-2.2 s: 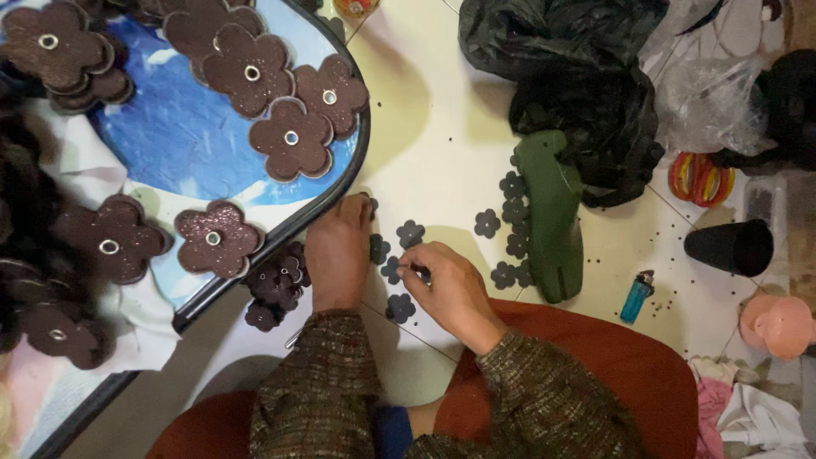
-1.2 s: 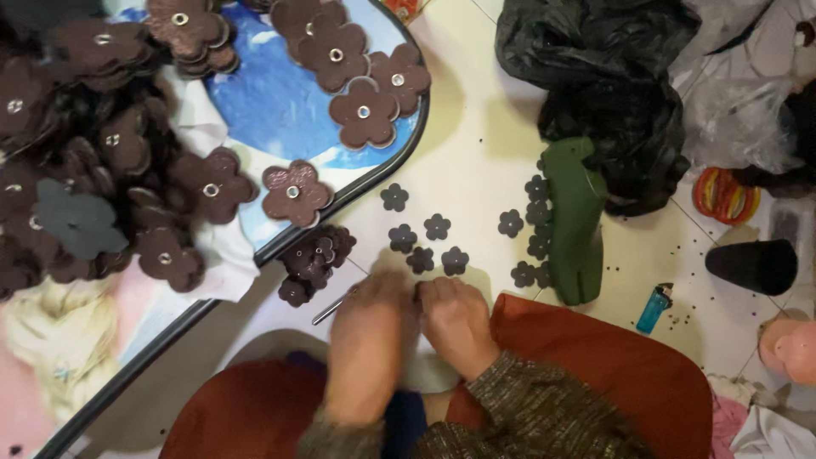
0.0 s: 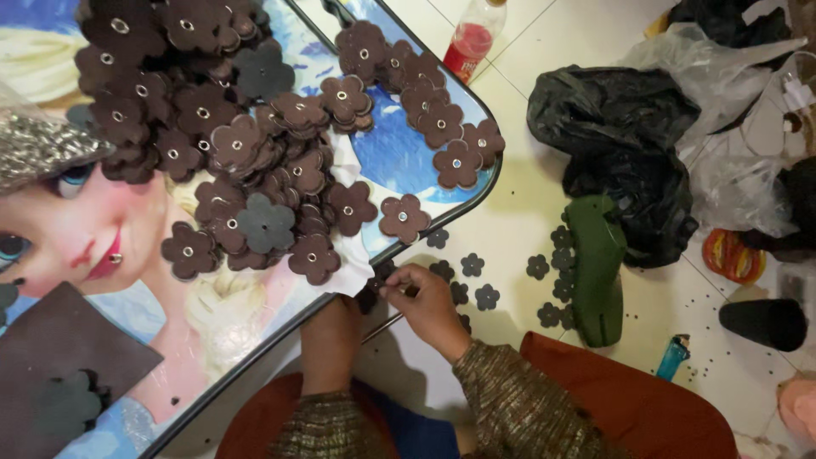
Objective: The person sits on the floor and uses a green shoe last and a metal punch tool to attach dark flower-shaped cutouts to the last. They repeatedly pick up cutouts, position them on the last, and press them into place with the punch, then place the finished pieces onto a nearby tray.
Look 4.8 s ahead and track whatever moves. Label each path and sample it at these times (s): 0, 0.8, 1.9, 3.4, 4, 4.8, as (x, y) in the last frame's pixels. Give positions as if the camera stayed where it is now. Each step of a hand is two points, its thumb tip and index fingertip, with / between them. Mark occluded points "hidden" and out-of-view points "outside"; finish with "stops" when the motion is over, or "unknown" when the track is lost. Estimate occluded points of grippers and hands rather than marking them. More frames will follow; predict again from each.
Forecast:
metal punch rod: (380, 329) (380, 329) (380, 329) (380, 329) (407, 313) (409, 300)
small dark flower cutout: (436, 237) (416, 254) hidden (441, 235) stops
left hand: (354, 298)/(348, 302) (344, 302)/(340, 308) (361, 302)/(350, 294) (349, 303)/(311, 280) (380, 326)/(367, 309) (372, 316)/(373, 299)
right hand: (378, 287)/(385, 281) (432, 264)/(428, 253) (382, 287)/(385, 264) (464, 232)/(466, 225) (466, 230)/(474, 225) (558, 291)/(612, 260)

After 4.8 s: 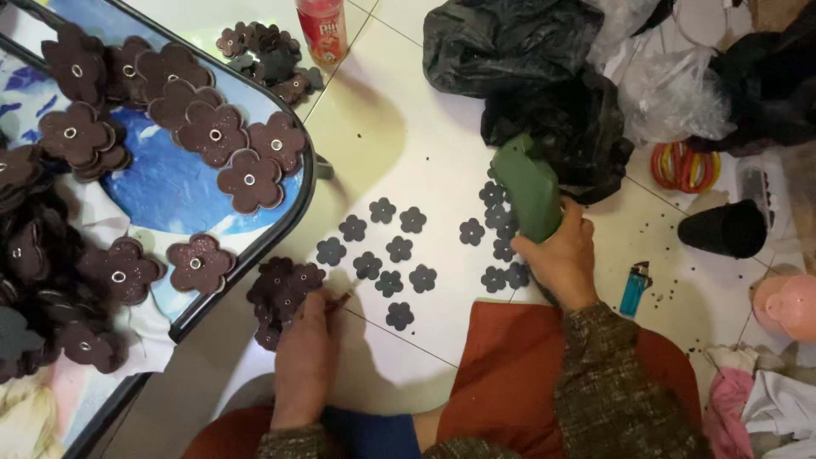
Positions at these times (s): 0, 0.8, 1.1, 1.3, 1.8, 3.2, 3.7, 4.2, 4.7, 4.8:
green shoe last: (533, 198) (517, 186) (512, 191) (508, 192) (499, 192) (494, 195) (491, 196) (489, 199) (483, 201) (482, 201)
metal punch rod: (337, 303) (387, 211) (384, 213) (384, 212) (385, 210) (385, 211) (391, 211) (417, 213) (408, 211) (406, 210)
left hand: (328, 317)/(325, 299) (384, 216)/(383, 206) (377, 218)/(379, 208) (377, 217)/(376, 208) (377, 217)/(375, 206) (375, 218)/(374, 205) (382, 218)/(381, 206) (409, 224)/(407, 213) (402, 222)/(405, 212) (402, 221)/(404, 211)
right hand: (515, 242)/(565, 196) (500, 233)/(495, 214) (497, 238)/(493, 219) (494, 242)/(491, 220) (486, 243)/(487, 217) (482, 247)/(488, 216) (480, 251)/(486, 216) (480, 258)/(478, 208) (477, 265)/(481, 213) (478, 263)/(481, 206)

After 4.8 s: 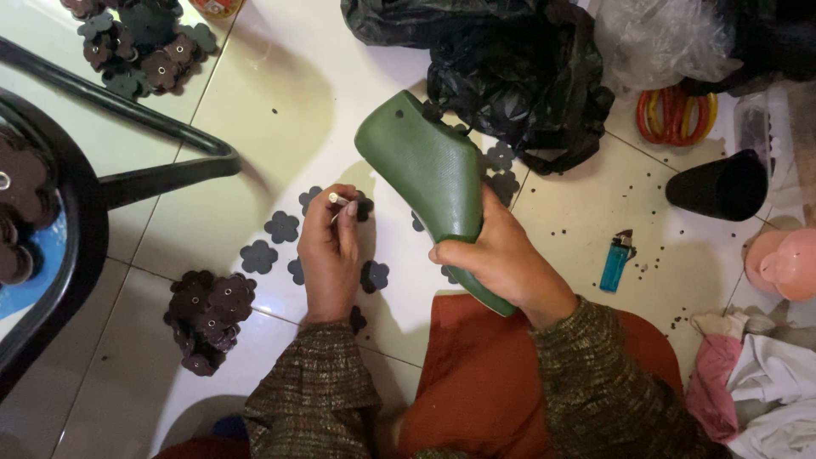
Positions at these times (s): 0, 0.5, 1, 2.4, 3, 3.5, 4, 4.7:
green shoe last: (431, 181) (429, 184) (427, 183) (419, 199) (460, 167) (464, 170) (455, 173) (448, 174)
metal punch rod: (339, 200) (325, 199) (323, 199) (364, 194) (330, 199) (278, 209) (287, 204) (290, 203)
left hand: (350, 205)/(352, 192) (328, 201)/(328, 187) (329, 200)/(326, 187) (363, 206)/(358, 183) (331, 203)/(328, 189) (280, 210)/(272, 199) (290, 205)/(284, 194) (292, 204)/(284, 190)
right hand: (436, 251)/(439, 181) (436, 255)/(442, 186) (435, 255)/(441, 181) (432, 269)/(462, 184) (451, 248)/(462, 188) (455, 237)/(464, 191) (449, 245)/(457, 183) (447, 245)/(456, 181)

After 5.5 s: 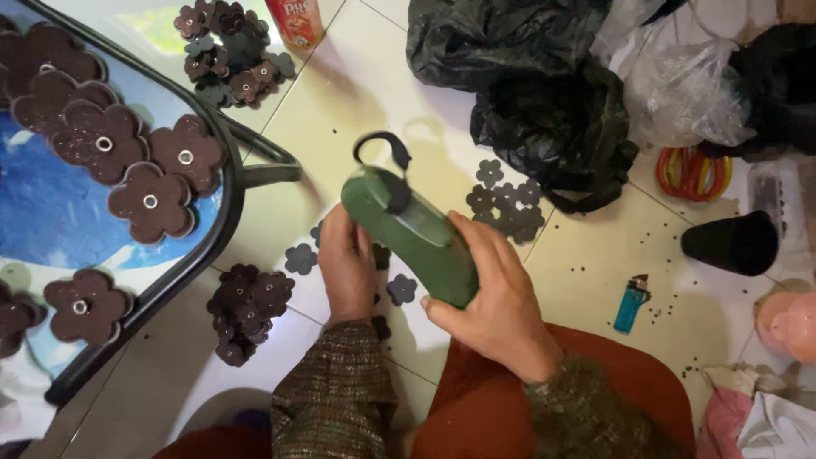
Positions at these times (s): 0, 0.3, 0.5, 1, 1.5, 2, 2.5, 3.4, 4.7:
green shoe last: (418, 238) (403, 240) (435, 224) (457, 203) (422, 235) (459, 242) (467, 233) (467, 236) (500, 272)
metal punch rod: (340, 209) (345, 207) (348, 206) (301, 221) (288, 248) (298, 245) (304, 231) (299, 235) (393, 213)
left hand: (361, 222)/(355, 196) (367, 226)/(361, 202) (356, 213)/(355, 200) (305, 219)/(293, 207) (281, 245)/(278, 238) (300, 245)/(292, 231) (303, 237)/(303, 225) (299, 237)/(291, 221) (393, 221)/(389, 205)
right hand: (437, 301)/(464, 220) (423, 306)/(443, 222) (435, 291)/(457, 214) (453, 269)/(477, 208) (436, 282)/(447, 205) (465, 296)/(491, 218) (469, 291)/(491, 220) (469, 292)/(497, 218) (454, 322)/(454, 323)

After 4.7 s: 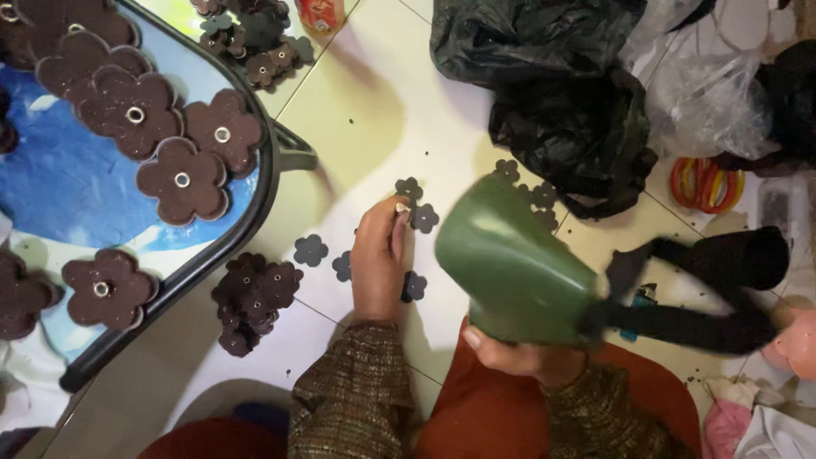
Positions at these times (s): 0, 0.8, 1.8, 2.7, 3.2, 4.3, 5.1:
green shoe last: (513, 274) (451, 241) (454, 235) (465, 232) (461, 234) (445, 266) (447, 263)
metal punch rod: (403, 209) hidden (354, 243) (357, 248) (378, 252) hidden (303, 253)
left hand: (402, 217)/(399, 201) (399, 230)/(403, 206) (359, 248)/(354, 230) (362, 251)/(358, 237) (384, 258)/(383, 242) (393, 262)/(392, 241) (305, 255)/(296, 238)
right hand: (461, 322)/(466, 323) (454, 313)/(492, 229) (469, 288)/(484, 212) (467, 287)/(498, 210) (468, 296)/(491, 213) (461, 341)/(474, 242) (481, 316)/(470, 232)

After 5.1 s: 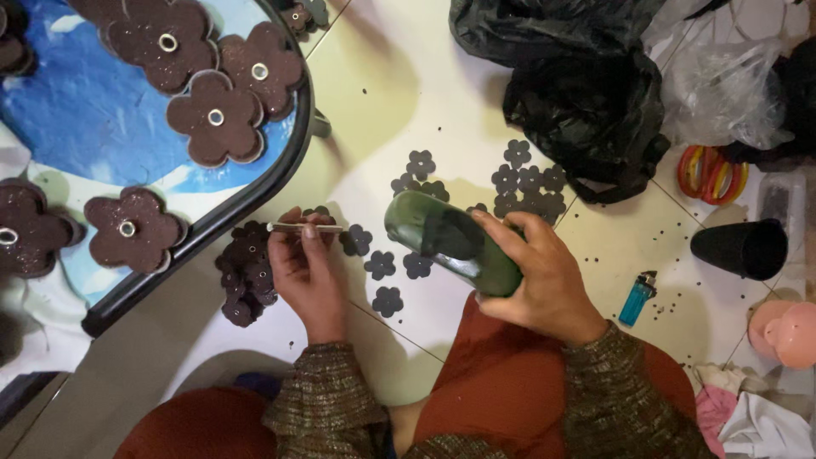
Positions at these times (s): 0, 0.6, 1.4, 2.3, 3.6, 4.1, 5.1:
green shoe last: (453, 242) (484, 215) (479, 215) (477, 216) (450, 234) (477, 216) (480, 214)
metal punch rod: (306, 227) (323, 239) (355, 206) (358, 206) hidden (349, 204) (350, 237)
left hand: (308, 229)/(299, 212) (329, 241)/(320, 223) (357, 209)/(351, 193) (363, 210)/(358, 192) (399, 221)/(398, 199) (351, 208)/(345, 190) (353, 235)/(346, 219)
right hand: (483, 297)/(478, 211) (491, 272)/(513, 190) (486, 276)/(509, 192) (484, 276)/(508, 190) (469, 304)/(492, 214) (485, 279)/(502, 215) (485, 272)/(504, 192)

